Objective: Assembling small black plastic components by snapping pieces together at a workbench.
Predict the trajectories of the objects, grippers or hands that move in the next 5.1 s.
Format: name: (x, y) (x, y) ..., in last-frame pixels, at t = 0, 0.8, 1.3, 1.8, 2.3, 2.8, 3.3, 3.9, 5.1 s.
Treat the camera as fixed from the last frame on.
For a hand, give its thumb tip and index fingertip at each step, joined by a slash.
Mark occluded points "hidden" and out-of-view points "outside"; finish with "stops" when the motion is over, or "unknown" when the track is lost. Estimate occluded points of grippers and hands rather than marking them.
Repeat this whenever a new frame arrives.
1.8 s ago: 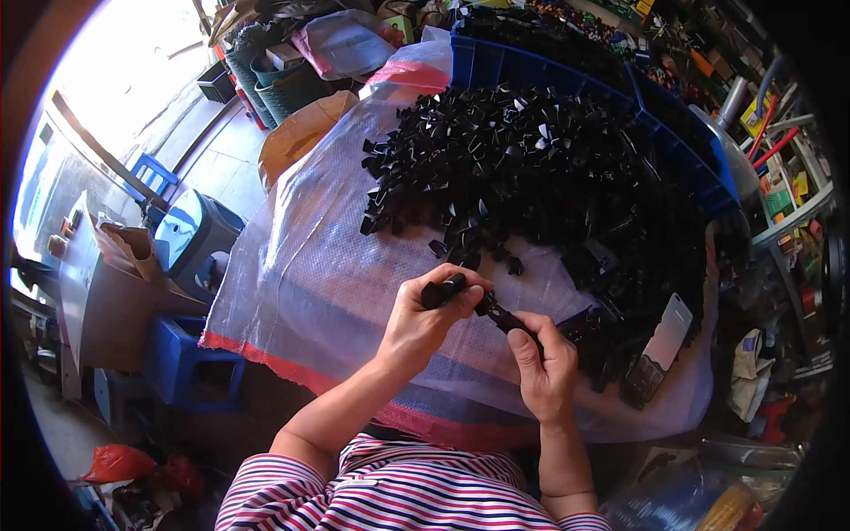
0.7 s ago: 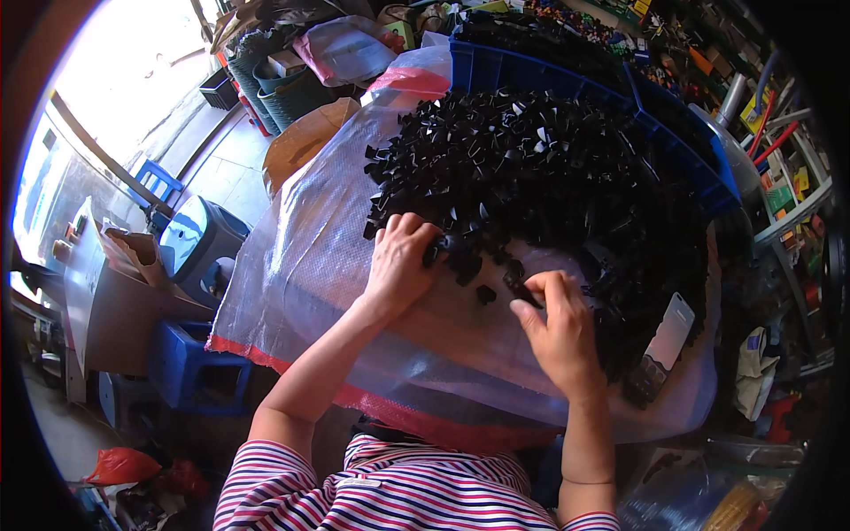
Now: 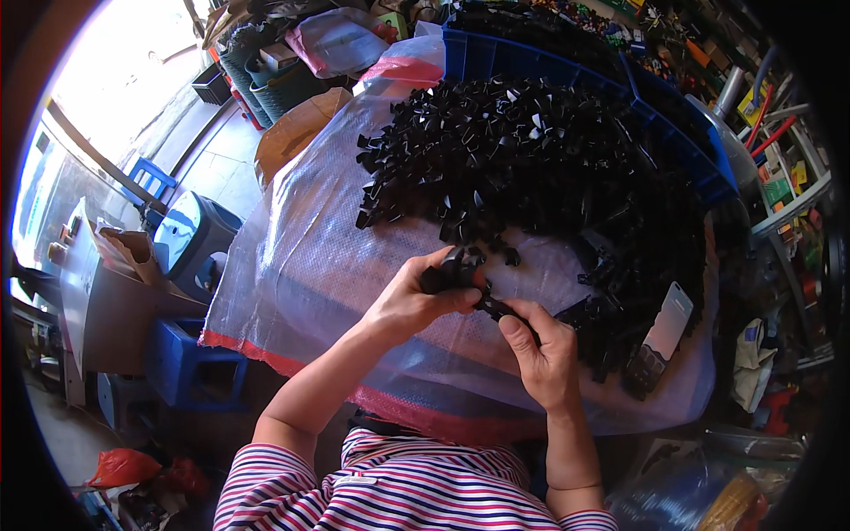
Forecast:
bunch of black plastic clips: (449, 273) (439, 272) (514, 283) (662, 165) hidden hidden hidden hidden hidden
long black plastic piece: (503, 313) (492, 301) hidden hidden hidden hidden hidden hidden hidden
long black plastic piece: hidden hidden hidden hidden hidden hidden (508, 283) (510, 305) (475, 288)
left hand: (479, 296)/(478, 281) (473, 286)/(471, 268) (489, 270)/(520, 264) (520, 286)/(510, 226) (356, 221)/(350, 212) (431, 285)/(449, 267) (467, 266)/(472, 266) (461, 260)/(475, 269) (467, 280)/(473, 281)
right hand: (505, 319)/(504, 304) (482, 297)/(486, 283) (492, 312)/(534, 263) (690, 165)/(646, 146) (663, 146)/(654, 121) (564, 343)/(572, 299) (535, 298)/(535, 283) (512, 317)/(520, 290) (475, 299)/(481, 297)

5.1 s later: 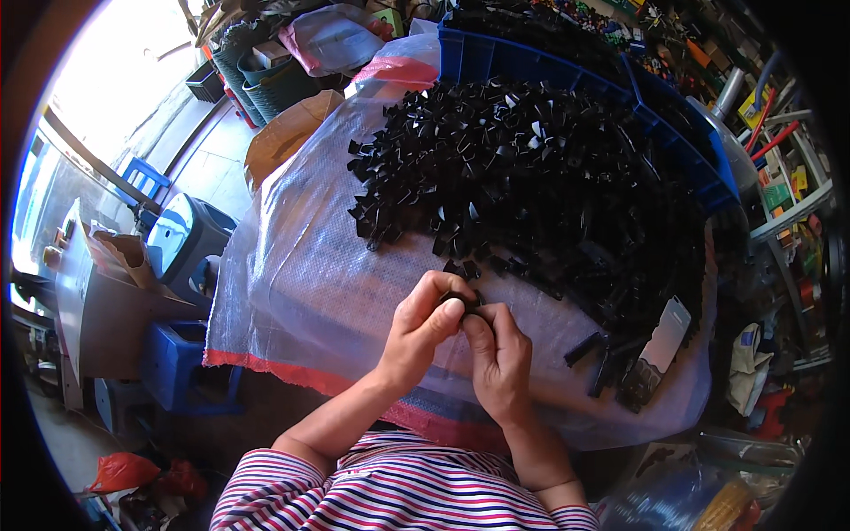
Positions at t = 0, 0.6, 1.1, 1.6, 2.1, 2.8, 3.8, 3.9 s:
long black plastic piece: (467, 307) (428, 300) (398, 295) (417, 298) (438, 302) (449, 319) (370, 245) (374, 251)
long black plastic piece: hidden hidden (533, 336) (508, 339) (538, 329) (516, 335) hidden hidden
small black plastic cap: hidden hidden hidden (468, 298) (486, 308) (492, 319) hidden hidden
left hand: (459, 299)/(465, 298) (385, 244)/(380, 220) (409, 277)/(410, 266) (448, 287)/(469, 273) (475, 293)/(488, 292) (489, 303)/(492, 303) (381, 240)/(379, 230) (391, 246)/(391, 240)
right hand: (468, 320)/(473, 315) (538, 307)/(549, 279) (529, 339)/(543, 329) (496, 347)/(506, 324) (530, 333)/(541, 312) (509, 338)/(518, 328) (520, 328)/(541, 309) (522, 326)/(543, 308)

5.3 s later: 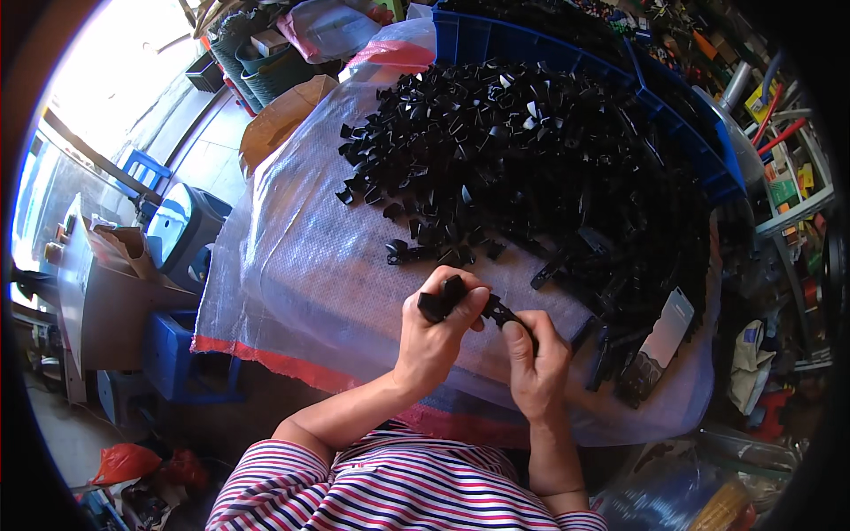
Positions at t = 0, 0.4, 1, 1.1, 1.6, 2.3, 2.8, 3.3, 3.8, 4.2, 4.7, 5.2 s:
bunch of black plastic clips: (441, 300) (430, 289) (440, 295) (439, 294) (433, 308) (439, 289) (437, 301) (328, 213) (338, 204) (354, 224) (456, 285) (451, 282)
long black plastic piece: hidden hidden hidden hidden hidden hidden hidden hidden (534, 301) (523, 317) (513, 322) (521, 325)
left hand: (482, 289)/(478, 291) (473, 286)/(467, 282) (481, 296)/(478, 289) (480, 302)/(476, 295) (479, 306)/(474, 298) (483, 292)/(482, 287) (475, 295)/(486, 289) (358, 214)/(355, 199) (349, 205)/(341, 192) (382, 233)/(377, 218) (493, 297)/(492, 288) (494, 298)/(489, 290)
right hand: (504, 325)/(511, 324) (495, 319)/(504, 319) (501, 329)/(506, 310) (498, 331)/(503, 312) (492, 329)/(501, 305) (509, 335)/(513, 315) (485, 312)/(497, 309) (560, 282)/(554, 267) (524, 310)/(532, 290) (493, 324)/(508, 293) (491, 327)/(511, 295) (525, 333)/(527, 317)

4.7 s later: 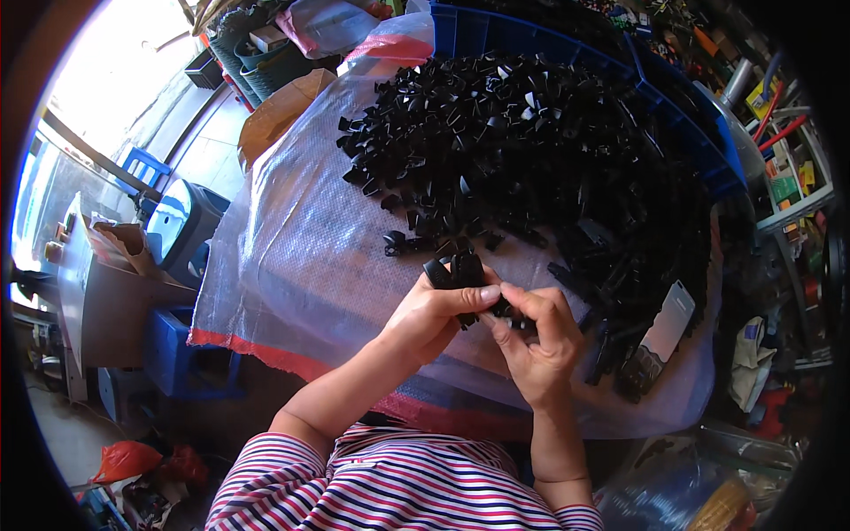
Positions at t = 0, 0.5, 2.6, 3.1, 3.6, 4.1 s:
small black plastic cap: hidden hidden hidden (430, 251) (481, 289) hidden
left hand: (493, 288)/(492, 279) (494, 289)/(489, 282) (369, 190)/(369, 182) (424, 247)/(437, 243) (474, 270)/(493, 274) (485, 279)/(500, 289)
right hand: (491, 318)/(510, 286) (525, 325)/(526, 309) (587, 292)/(585, 270) (579, 277)/(577, 277) (497, 318)/(509, 298) (514, 326)/(518, 318)

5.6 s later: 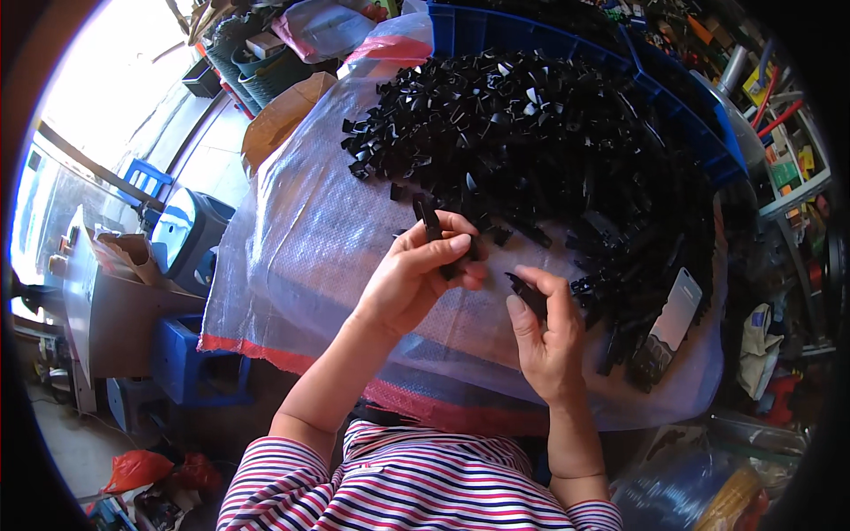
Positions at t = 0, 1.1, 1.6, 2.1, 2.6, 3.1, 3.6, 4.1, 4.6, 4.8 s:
long black plastic piece: (433, 234) (462, 280) hidden hidden hidden hidden hidden hidden hidden hidden
long black plastic piece: (530, 296) (506, 294) hidden hidden hidden hidden hidden hidden hidden hidden
bunch of black plastic clips: hidden hidden (344, 201) (431, 239) (440, 251) (447, 286) (392, 224) (355, 165) (477, 259) (475, 256)
long black plastic piece: hidden hidden hidden (526, 267) (527, 306) (511, 301) hidden hidden hidden hidden
long black plastic piece: (529, 231) (529, 231) (529, 231) (529, 231) (529, 231) (529, 231) (519, 242) (531, 302) (532, 306) (533, 299)
left hand: (457, 241)/(466, 228) (491, 282)/(499, 282) (384, 202)/(386, 196) (450, 239)/(452, 230) (483, 259)/(489, 256) (484, 279)/(486, 275) (414, 233)/(426, 210) (364, 167)/(351, 157) (513, 297)/(504, 274) (514, 271)/(510, 262)
right hand: (515, 300)/(520, 274) (503, 300)/(501, 303) (531, 240)/(532, 232) (534, 281)/(532, 256) (526, 315)/(528, 299) (507, 305)/(512, 300) (534, 252)/(531, 228) (531, 305)/(540, 292) (495, 313)/(516, 280) (503, 305)/(532, 273)

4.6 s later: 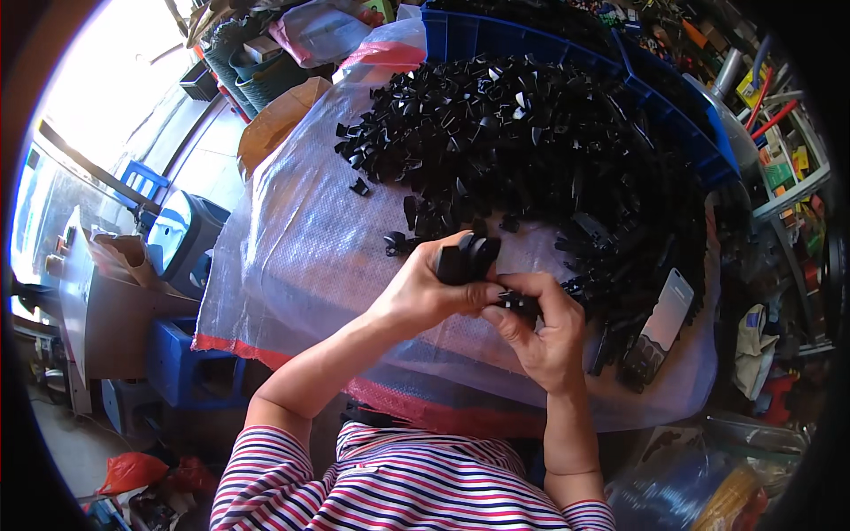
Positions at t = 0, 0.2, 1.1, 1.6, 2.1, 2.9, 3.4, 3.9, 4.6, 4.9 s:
bunch of black plastic clips: (465, 259) (463, 255) (456, 271) (484, 265) (583, 240) hidden hidden hidden hidden hidden
long black plastic piece: hidden hidden hidden hidden hidden hidden (555, 300) (516, 290) (527, 298) (510, 317)
small black plastic cap: hidden hidden hidden hidden hidden hidden hidden hidden (390, 220) (437, 259)
left hand: (501, 295)/(492, 273) (502, 270)/(498, 262) (496, 284)/(483, 276) (471, 243)/(495, 252) (573, 289)/(561, 234) (356, 211)/(358, 193) (389, 222)/(393, 204) (424, 253)/(436, 234) (380, 232)/(389, 210) (427, 258)/(433, 248)
right hand: (483, 312)/(503, 279) (491, 304)/(520, 272) (512, 312)/(517, 306) (475, 300)/(512, 244) (597, 258)/(581, 238) (711, 46)/(694, 46) (568, 307)/(559, 286) (514, 306)/(527, 263) (529, 304)/(531, 283) (501, 324)/(510, 299)

